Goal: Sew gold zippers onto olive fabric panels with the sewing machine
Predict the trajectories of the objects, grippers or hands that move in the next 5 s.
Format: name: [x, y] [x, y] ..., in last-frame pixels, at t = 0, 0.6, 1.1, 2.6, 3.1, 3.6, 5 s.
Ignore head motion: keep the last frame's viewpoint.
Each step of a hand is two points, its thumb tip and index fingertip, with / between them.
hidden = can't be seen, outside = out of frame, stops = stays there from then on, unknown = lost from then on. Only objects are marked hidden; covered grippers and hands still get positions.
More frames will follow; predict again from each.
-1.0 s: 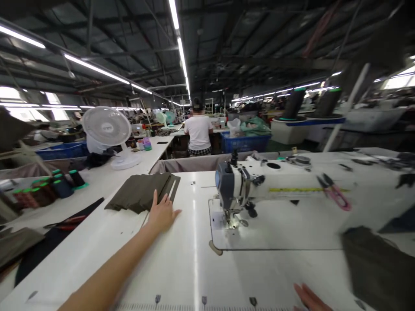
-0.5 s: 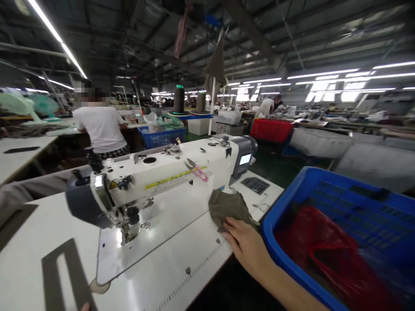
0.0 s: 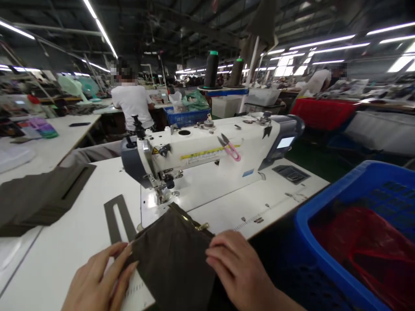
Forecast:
olive fabric panel with gold zipper: [174, 257] [182, 265] [241, 214] [207, 232] [208, 232] [208, 233] [201, 237]
olive slotted zipper facing strip: [119, 221] [119, 221] [119, 221] [119, 221] [119, 221] [119, 221] [125, 300]
left hand: [128, 272]/[132, 254] [183, 226]/[184, 232] [208, 198]/[211, 200] [197, 277]/[179, 213] [195, 276]/[178, 213] unknown
right hand: [208, 262]/[204, 259] [216, 249]/[210, 258] [264, 228]/[249, 217] [219, 206]/[219, 195] [209, 217]/[215, 192] [214, 300]/[198, 259] [188, 230]/[180, 253]

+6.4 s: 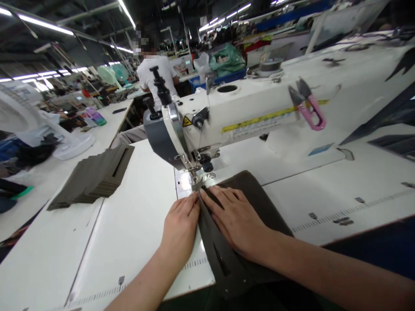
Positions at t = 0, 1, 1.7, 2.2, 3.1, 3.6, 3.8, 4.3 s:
olive fabric panel with gold zipper: [250, 223] [251, 215] [239, 203] [237, 199] [236, 200] [235, 194] [235, 199] [234, 200]
olive slotted zipper facing strip: [215, 244] [212, 241] [212, 223] [213, 222] [209, 221] [204, 206] [204, 207] [206, 203]
left hand: [198, 210]/[203, 201] [197, 209]/[204, 200] [195, 196]/[200, 189] [194, 197]/[200, 187] [193, 193]/[200, 185] [189, 196]/[197, 187] [189, 197]/[198, 188] [194, 213]/[203, 205]
right hand: [213, 212]/[201, 193] [215, 212]/[207, 190] [214, 202]/[201, 187] [216, 201]/[201, 187] [210, 198]/[197, 183] [210, 238]/[205, 225] [213, 246]/[206, 242] [215, 253]/[206, 243]

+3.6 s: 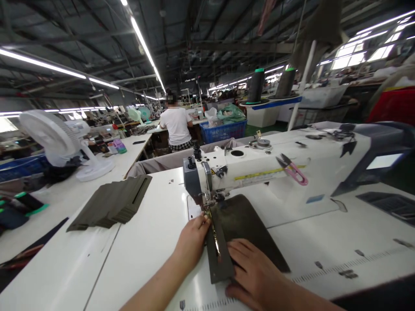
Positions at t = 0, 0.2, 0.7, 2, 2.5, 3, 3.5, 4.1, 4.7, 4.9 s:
olive fabric panel with gold zipper: [246, 232] [247, 236] [247, 237] [238, 218] [240, 215] [239, 215] [238, 211] [240, 213] [237, 218] [238, 217]
olive slotted zipper facing strip: [217, 242] [218, 243] [220, 239] [217, 217] [211, 220] [214, 224] [215, 219] [217, 219] [213, 223] [214, 225]
left hand: [204, 229]/[212, 221] [204, 231]/[212, 222] [209, 247]/[217, 240] [207, 223]/[210, 223] [198, 236]/[208, 223] [218, 245]/[219, 248] [217, 241]/[217, 245] [217, 243]/[217, 247] [204, 247]/[202, 228] [205, 244]/[214, 234]
right hand: [226, 275]/[220, 260] [229, 282]/[222, 279] [232, 288]/[221, 280] [222, 244]/[213, 244] [220, 227]/[216, 222] [218, 213]/[215, 216] [219, 210]/[218, 211] [220, 202]/[219, 205] [222, 258]/[214, 242] [221, 257]/[214, 247]

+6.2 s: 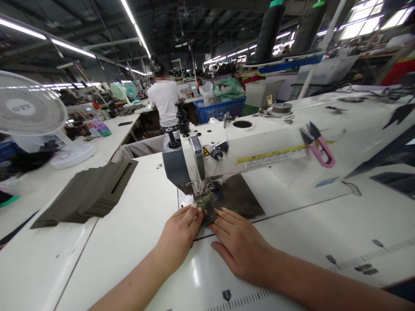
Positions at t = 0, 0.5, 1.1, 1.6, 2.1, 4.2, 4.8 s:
olive fabric panel with gold zipper: [233, 199] [228, 196] [230, 192] [231, 192] [229, 189] [244, 228] [245, 224]
olive slotted zipper facing strip: [207, 206] [204, 204] [200, 204] [201, 204] [200, 202] [233, 202] [232, 200]
left hand: [201, 224]/[207, 217] [195, 218]/[203, 214] [198, 212]/[202, 211] [198, 211]/[200, 211] [196, 209]/[198, 211] [267, 272]/[271, 235] [270, 268]/[275, 231]
right hand: [213, 243]/[205, 228] [213, 224]/[207, 221] [210, 206]/[203, 207] stops

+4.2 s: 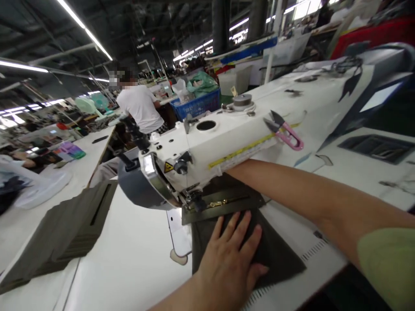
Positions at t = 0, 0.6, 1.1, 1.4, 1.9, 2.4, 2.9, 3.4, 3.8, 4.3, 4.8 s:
olive slotted zipper facing strip: [222, 205] [220, 203] [216, 204] [221, 203] [220, 202] [220, 196] [222, 197] [222, 195] [222, 194] stops
left hand: [265, 271]/[263, 231] [267, 265]/[265, 225] [192, 243]/[199, 236] [183, 229]/[190, 223] [188, 233]/[192, 224] [182, 227]/[189, 221] [189, 230]/[193, 222] [187, 228]/[193, 224] [190, 225]/[193, 222] [188, 224]/[192, 223] [185, 223]/[190, 224]

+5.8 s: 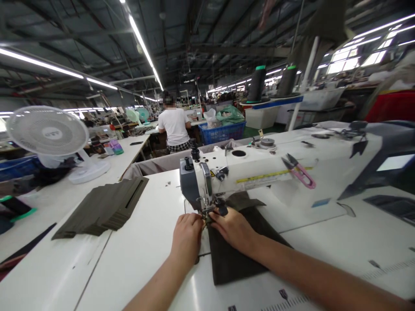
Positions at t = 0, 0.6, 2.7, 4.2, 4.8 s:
olive fabric panel with gold zipper: [245, 238] [225, 270] [241, 259] [253, 257] [247, 250]
olive slotted zipper facing strip: [235, 206] [219, 259] [216, 262] [225, 270] [220, 261]
left hand: [204, 222]/[205, 225] [199, 236]/[207, 235] [207, 246]/[213, 239] [209, 240]/[216, 233] [206, 237]/[213, 230]
right hand: [216, 220]/[212, 217] [242, 293]/[232, 281] [235, 209]/[231, 212] [220, 232]/[213, 221] [213, 240]/[217, 238]

